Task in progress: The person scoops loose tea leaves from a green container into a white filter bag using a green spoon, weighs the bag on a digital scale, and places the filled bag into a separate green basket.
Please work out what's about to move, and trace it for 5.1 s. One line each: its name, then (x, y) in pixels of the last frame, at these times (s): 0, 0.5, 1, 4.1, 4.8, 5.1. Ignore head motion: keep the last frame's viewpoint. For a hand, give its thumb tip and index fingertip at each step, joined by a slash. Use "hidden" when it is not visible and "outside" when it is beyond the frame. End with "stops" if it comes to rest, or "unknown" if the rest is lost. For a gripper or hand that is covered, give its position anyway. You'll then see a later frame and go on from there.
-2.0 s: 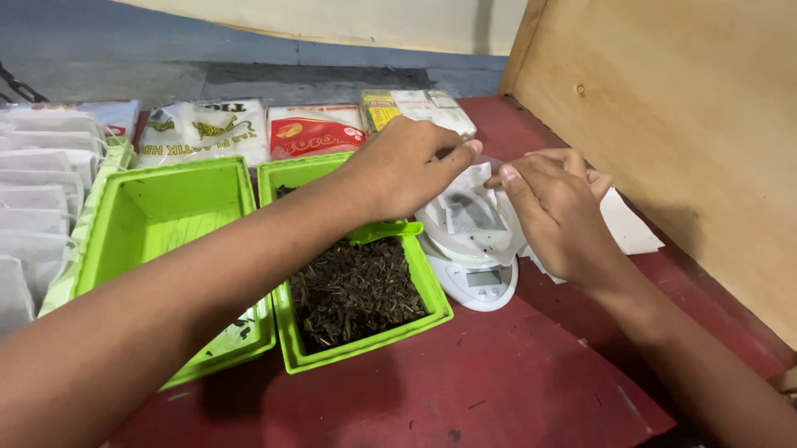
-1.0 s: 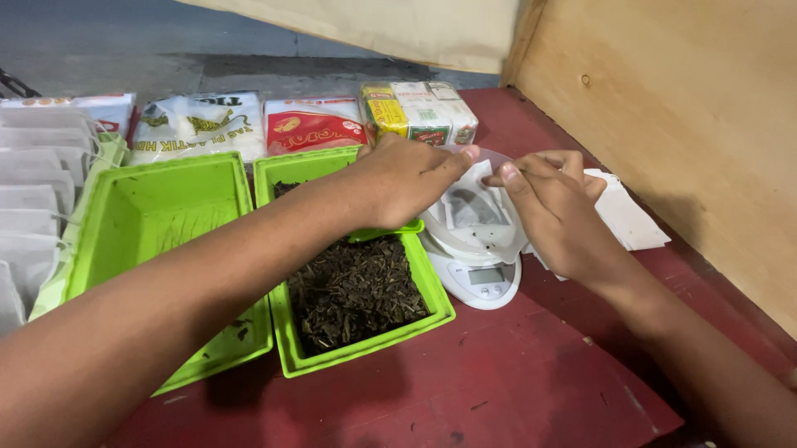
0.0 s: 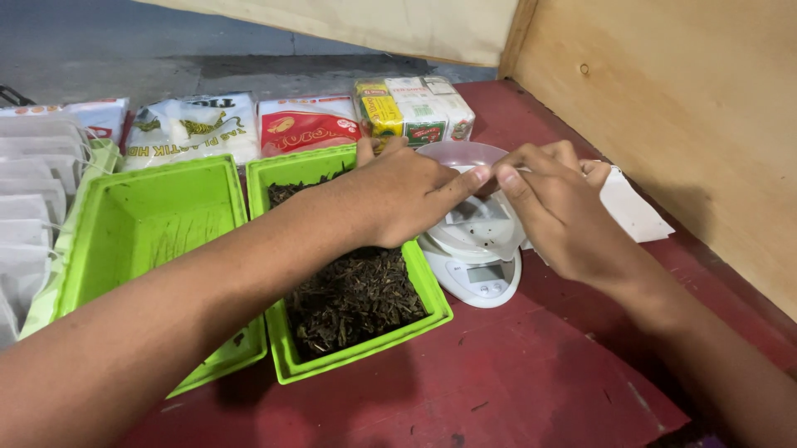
filled white filter bag: (473, 205) (472, 204) (478, 159) outside outside outside
left hand: (489, 164)/(460, 206) (483, 161)/(462, 205) (464, 173)/(457, 121) outside (158, 226)/(109, 173) (493, 197)/(519, 174)
right hand: (507, 172)/(506, 220) (505, 171)/(500, 204) (537, 144)/(491, 145) (498, 228)/(485, 192) (621, 133)/(624, 113) (621, 155)/(614, 150)

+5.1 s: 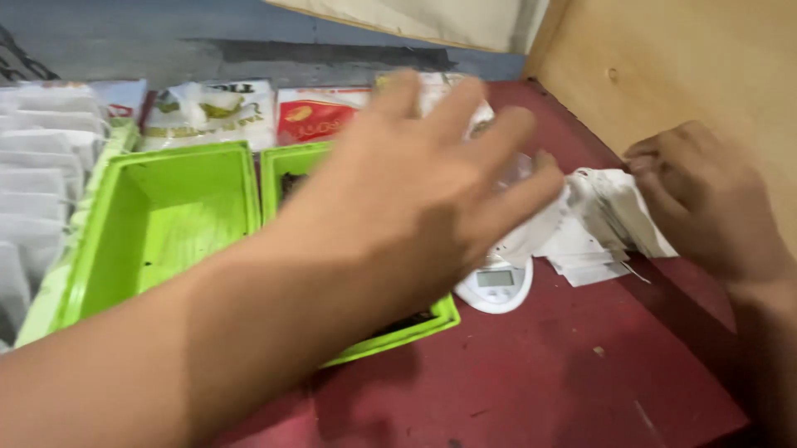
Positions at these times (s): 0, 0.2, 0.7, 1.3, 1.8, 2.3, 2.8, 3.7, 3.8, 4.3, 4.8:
white drawstring filter bag: hidden (615, 195) (610, 196) (629, 183) (549, 90) (331, 161) (264, 141) (242, 198) (242, 201) (284, 169) (273, 161)
green plastic spoon: (368, 218) (368, 218) (368, 218) (368, 218) (368, 218) (368, 218) (352, 212) (340, 184) (336, 186) (344, 187) (342, 198)
left hand: (493, 195)/(521, 173) (566, 220)/(580, 182) (600, 163)/(597, 149) (580, 155)/(591, 154) (505, 65)/(504, 63) (315, 133)/(297, 151) (236, 141)/(231, 146) (194, 149)/(227, 121) (192, 146)/(229, 121) (263, 152)/(255, 131) (248, 140)/(237, 136)
right hand: (637, 161)/(630, 157) (595, 198)/(605, 190) (581, 194)/(591, 185) (650, 147)/(645, 134) (613, 163)/(631, 117) (501, 176)/(493, 144) (382, 221)/(376, 195) (356, 157)/(370, 151) (350, 159)/(359, 151) (353, 169)/(347, 162) (351, 173)/(354, 170)

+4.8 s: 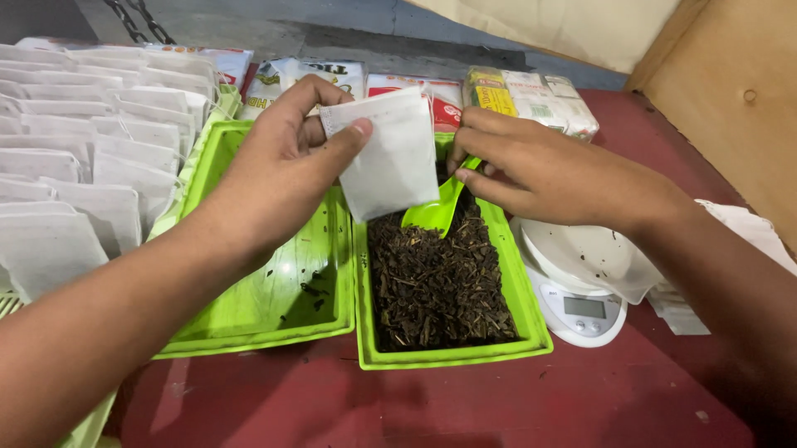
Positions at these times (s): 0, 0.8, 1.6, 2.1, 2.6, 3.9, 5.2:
white drawstring filter bag: (386, 154) (356, 192) (371, 211) (371, 238) (379, 239) (376, 228) (372, 224)
green plastic spoon: (443, 203) (443, 211) (460, 183) (450, 162) (450, 151) (447, 158) (444, 157)
left hand: (367, 128)/(355, 122) (363, 155)/(346, 178) (381, 157)/(380, 182) (376, 178)/(388, 187) (412, 200)/(393, 178) (403, 192)/(389, 169) (394, 186)/(372, 168)
right hand: (460, 178)/(460, 173) (455, 183)/(454, 187) (490, 146)/(478, 153) (486, 135)/(471, 138) (484, 128)/(476, 130) (482, 134)/(470, 136) (471, 134)/(463, 137)

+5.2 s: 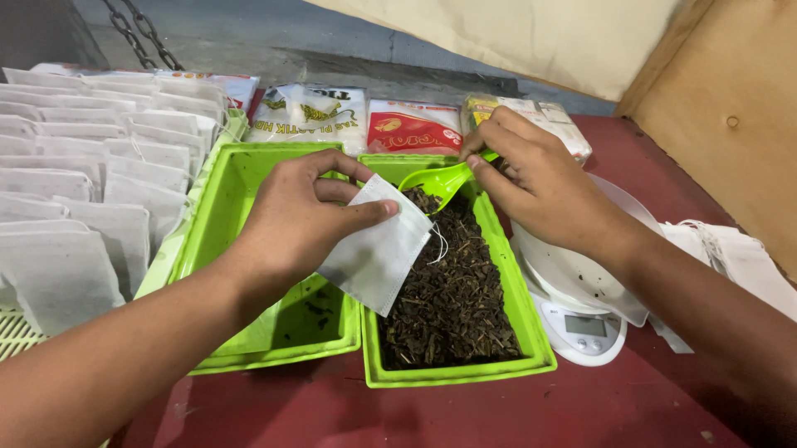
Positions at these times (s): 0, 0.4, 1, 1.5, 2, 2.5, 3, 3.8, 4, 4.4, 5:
white drawstring filter bag: (377, 245) (383, 246) (384, 232) (384, 215) (387, 201) (387, 194) (380, 189) (375, 190) (374, 193) (353, 174) (348, 161)
green plastic spoon: (446, 180) (445, 180) (442, 170) (443, 163) (442, 154) (445, 144) (450, 130) (448, 135) (446, 144) (432, 179) (436, 161)
left hand: (399, 208)/(377, 191) (402, 210)/(382, 188) (401, 203)/(382, 185) (389, 197)/(388, 179) (396, 184)/(396, 167) (392, 178)/(399, 159) (379, 173)/(383, 159) (369, 174)/(362, 173) (370, 178)/(358, 178) (354, 148)/(359, 143) (352, 130)/(362, 121)
right hand: (472, 159)/(465, 162) (466, 161)/(461, 159) (461, 161)/(460, 147) (458, 171)/(462, 160) (465, 170)/(459, 148) (476, 162)/(467, 137) (488, 143)/(480, 125) (487, 137)/(478, 128) (480, 145)/(470, 138) (459, 177)/(450, 168) (485, 158)/(463, 144)

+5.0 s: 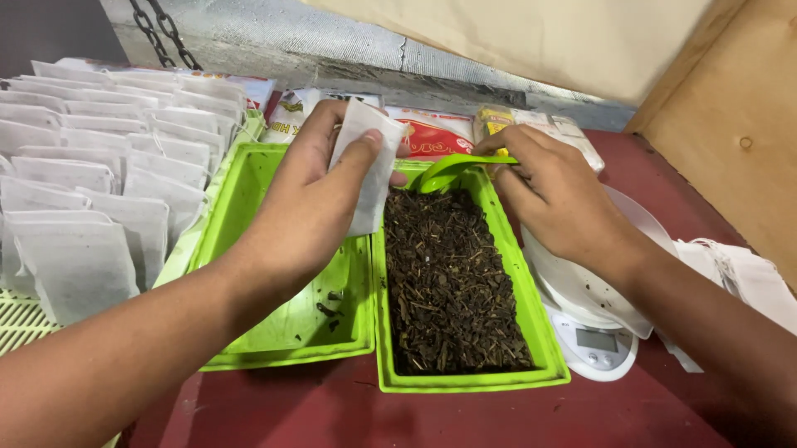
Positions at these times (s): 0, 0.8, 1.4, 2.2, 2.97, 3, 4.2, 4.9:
white drawstring filter bag: (370, 165) (376, 163) (368, 161) (347, 159) (401, 169) (403, 169) (395, 189) (397, 173)
green plastic spoon: (453, 169) (460, 202) (488, 284) (472, 193) (464, 220) (464, 220) (487, 215) (477, 232)
left hand: (376, 135)/(385, 127) (369, 135)/(402, 152) (358, 127)/(359, 163) (343, 129)/(363, 121) (402, 193)/(396, 148) (400, 191)/(395, 148) (402, 184)/(384, 152) (421, 209)/(380, 137)
right hand: (503, 168)/(481, 154) (495, 194)/(477, 193) (531, 275)/(502, 257) (501, 191)/(495, 175) (487, 207)/(479, 202) (485, 208)/(479, 205) (512, 198)/(502, 187) (498, 221)/(509, 223)

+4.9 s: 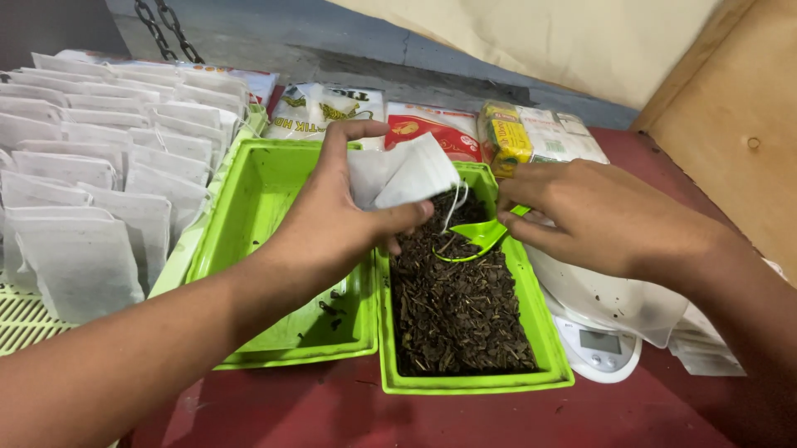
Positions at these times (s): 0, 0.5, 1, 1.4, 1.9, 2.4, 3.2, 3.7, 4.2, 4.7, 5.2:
white drawstring filter bag: (403, 174) (412, 171) (418, 128) (413, 186) (386, 186) (414, 214) (428, 219) (433, 220) (428, 224) (431, 221) (429, 205)
green plastic spoon: (483, 234) (482, 224) (483, 212) (477, 202) (475, 197) (523, 161) (516, 165) (517, 152) (512, 160) (500, 165) (486, 154)
left hand: (427, 211)/(386, 137) (402, 174)/(420, 164) (402, 142)/(418, 163) (393, 149)/(379, 177) (373, 146)/(365, 171) (407, 170)/(385, 193) (431, 170)/(403, 197) (433, 171)/(406, 197) (438, 177)/(408, 199) (438, 176)/(428, 195) (429, 166)/(434, 174)
right hand: (504, 223)/(515, 224) (505, 216)/(510, 202) (512, 198)/(525, 191) (505, 188)/(505, 181) (505, 186)/(509, 177) (566, 144)/(556, 146) (552, 144)/(551, 151) (555, 133)/(552, 142) (547, 138)/(546, 145) (528, 142)/(532, 150) (509, 144)/(519, 146)

